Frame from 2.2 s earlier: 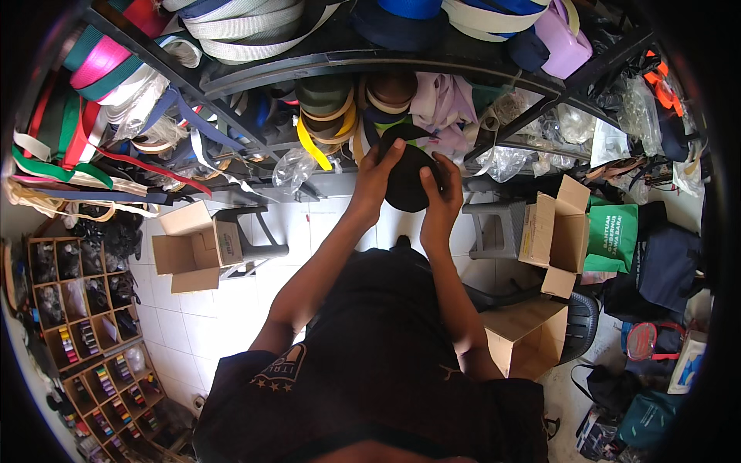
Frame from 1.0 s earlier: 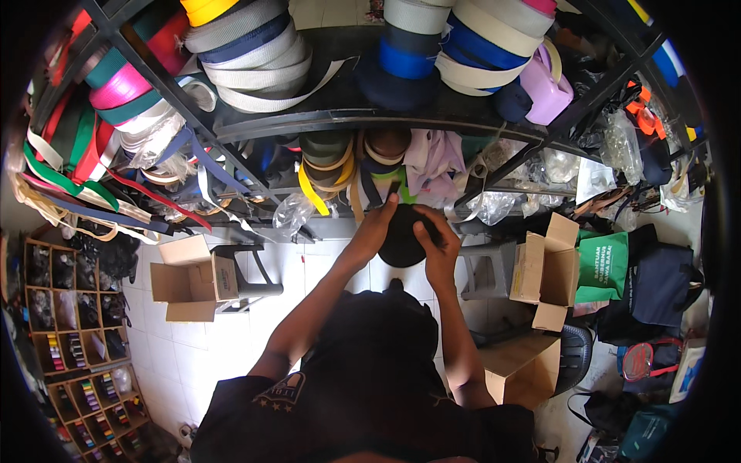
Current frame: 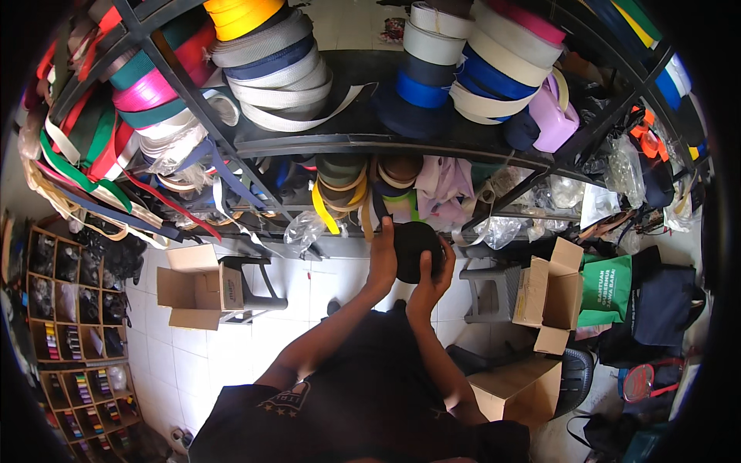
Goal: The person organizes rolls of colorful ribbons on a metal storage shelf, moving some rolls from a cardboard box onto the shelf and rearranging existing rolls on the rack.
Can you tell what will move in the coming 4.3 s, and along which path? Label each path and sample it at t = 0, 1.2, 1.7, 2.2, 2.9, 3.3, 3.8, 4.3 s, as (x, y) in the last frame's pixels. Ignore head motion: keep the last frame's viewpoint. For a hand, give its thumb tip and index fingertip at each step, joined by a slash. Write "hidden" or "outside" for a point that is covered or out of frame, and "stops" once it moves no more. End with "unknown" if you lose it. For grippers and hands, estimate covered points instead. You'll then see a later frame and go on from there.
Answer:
black webbing roll: (415, 251) (392, 232) (393, 214) (387, 208) (354, 66) (364, 53) (367, 62) hidden
left hand: (381, 216)/(403, 233) (345, 194)/(380, 201) (347, 196)/(367, 185) (388, 263)/(365, 167) (376, 96)/(338, 39) (384, 74)/(354, 40) (377, 79)/(353, 63) (378, 63)/(364, 50)
right hand: (424, 252)/(440, 237) (443, 195)/(416, 190) (376, 250)/(416, 180) (392, 249)/(416, 157) (424, 181)/(437, 156) (426, 143)/(442, 120) (423, 144)/(434, 121) (422, 143)/(435, 121)

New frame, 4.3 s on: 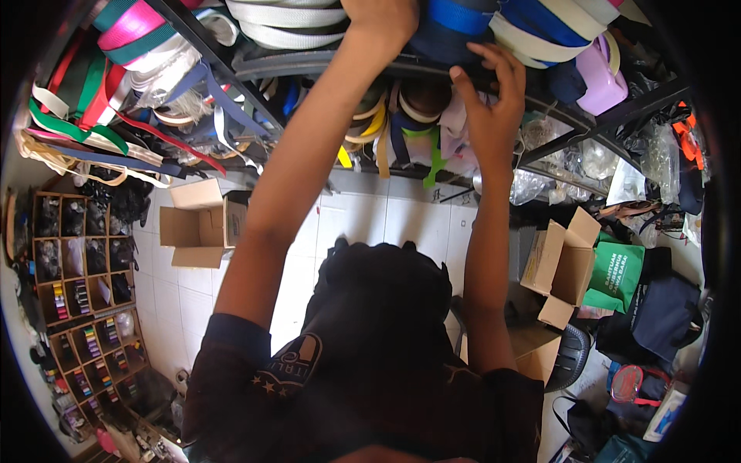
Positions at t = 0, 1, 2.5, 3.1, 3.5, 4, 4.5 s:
brown webbing roll: (424, 96) (424, 96) (432, 146) (428, 137) (436, 134) (438, 126) (450, 116)
left hand: outside outside (429, 119)/(424, 93) (423, 121)/(425, 107) (412, 121)/(417, 119) (420, 123)/(414, 103) (416, 124)/(408, 96)
right hand: (453, 71)/(470, 49) (484, 86)/(499, 75) (431, 168)/(444, 114) (439, 139)/(456, 110) (453, 128)/(462, 115) (454, 121)/(465, 110) (473, 104)/(477, 97)

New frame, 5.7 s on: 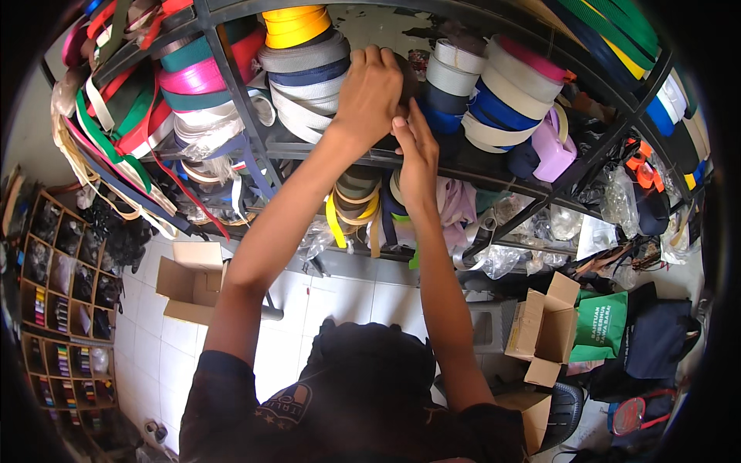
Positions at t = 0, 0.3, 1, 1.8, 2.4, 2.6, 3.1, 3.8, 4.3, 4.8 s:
brown webbing roll: (402, 81) (397, 77) (401, 84) (404, 92) (390, 82) (379, 90) stops
cream webbing roll: (396, 185) (396, 185) (396, 185) (407, 184) (413, 186) (412, 196) (377, 132) (369, 46) (379, 50) (377, 58)
left hand: (396, 102)/(384, 67) (396, 100)/(378, 72) (397, 80)/(384, 73) (397, 91)/(393, 86) (409, 108)/(379, 91) (408, 167)/(377, 151) (399, 171)/(361, 123) (377, 51)/(365, 18) (386, 73)/(383, 54) (377, 78)/(380, 60)
right hand: (394, 117)/(411, 103) (390, 127)/(406, 110) (455, 203)/(451, 200) (400, 202)/(416, 171) (400, 205)/(427, 173) (400, 218)/(433, 179) (377, 173)/(431, 116) (377, 65)/(379, 15) (400, 75)/(407, 53) (392, 77)/(399, 66)

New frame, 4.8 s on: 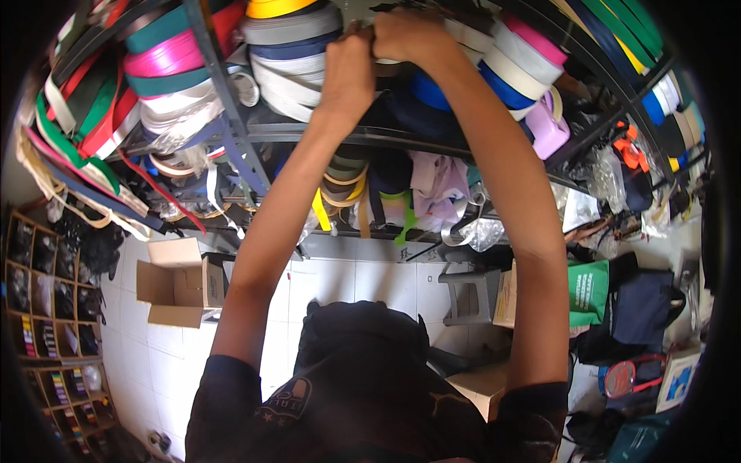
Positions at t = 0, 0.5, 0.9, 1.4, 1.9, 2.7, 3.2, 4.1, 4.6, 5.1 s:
navy blue webbing roll: (390, 170) (390, 170) (390, 170) (390, 170) (390, 170) (388, 171) (384, 169) (382, 172) (393, 182) (396, 204)
left hand: (371, 52)/(375, 33) (361, 59)/(369, 35) (419, 163)/(427, 153) (412, 162)/(417, 148) (411, 248)/(414, 241) (385, 210)/(378, 189) (386, 205)/(375, 185) (372, 191)/(375, 186) (394, 187)/(386, 179) (388, 196)/(381, 191)
right hand: (385, 51)/(391, 40) (430, 88)/(445, 64) (504, 138)/(536, 136) (502, 141)/(535, 142) (502, 136)/(533, 147) (385, 187)/(402, 147) (387, 192)/(391, 140) (386, 196)/(397, 144) (388, 205)/(399, 160) (412, 183)/(410, 178)

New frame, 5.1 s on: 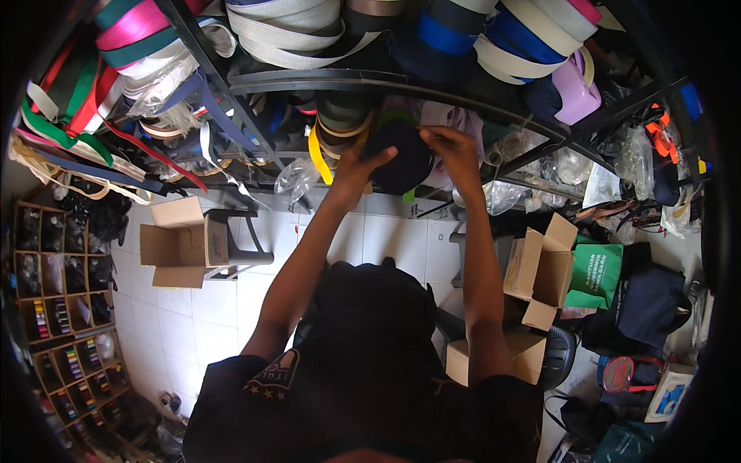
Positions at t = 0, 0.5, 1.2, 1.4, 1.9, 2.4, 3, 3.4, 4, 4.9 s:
navy blue webbing roll: (399, 159) (405, 180) (408, 209) (406, 216) (398, 225) (396, 230) (404, 256) (405, 251) (403, 216) (395, 212)
left hand: (392, 150)/(386, 144) (398, 171)/(393, 165) (411, 210)/(403, 198) (410, 219)/(403, 205) (402, 226)/(397, 215) (400, 226)/(395, 210) (386, 246)/(354, 242) (404, 233)/(392, 230) (392, 205)/(382, 205) (380, 185)/(382, 188)
right hand: (420, 136)/(418, 131) (450, 146)/(445, 142) (427, 174)/(424, 165) (423, 181)/(418, 172) (390, 186)/(390, 184) (390, 203)/(387, 193) (399, 229)/(398, 226) (404, 222)/(403, 216) (421, 187)/(421, 186) (405, 177)/(403, 185)

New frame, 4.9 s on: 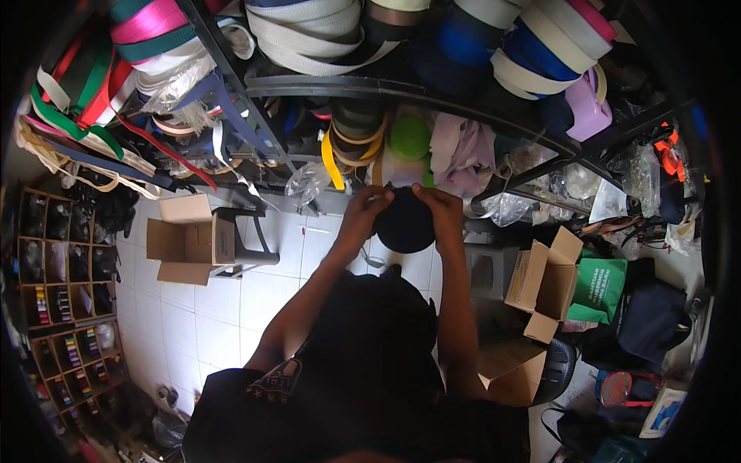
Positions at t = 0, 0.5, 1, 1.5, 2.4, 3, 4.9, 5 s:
navy blue webbing roll: (405, 220) (409, 218) (414, 204) (429, 190) (420, 2) outside hidden hidden
left hand: (392, 193)/(393, 196) (393, 192)/(395, 201) (394, 184)/(392, 184) (402, 191)/(384, 169) (399, 50)/outside outside (407, 201)/(404, 196) (407, 201)/(404, 196)
right hand: (417, 186)/(414, 193) (422, 184)/(417, 189) (440, 180)/(439, 177) (471, 193)/(463, 176) (414, 52)/(489, 12) outside (399, 154)/(426, 118) (399, 153)/(426, 117)

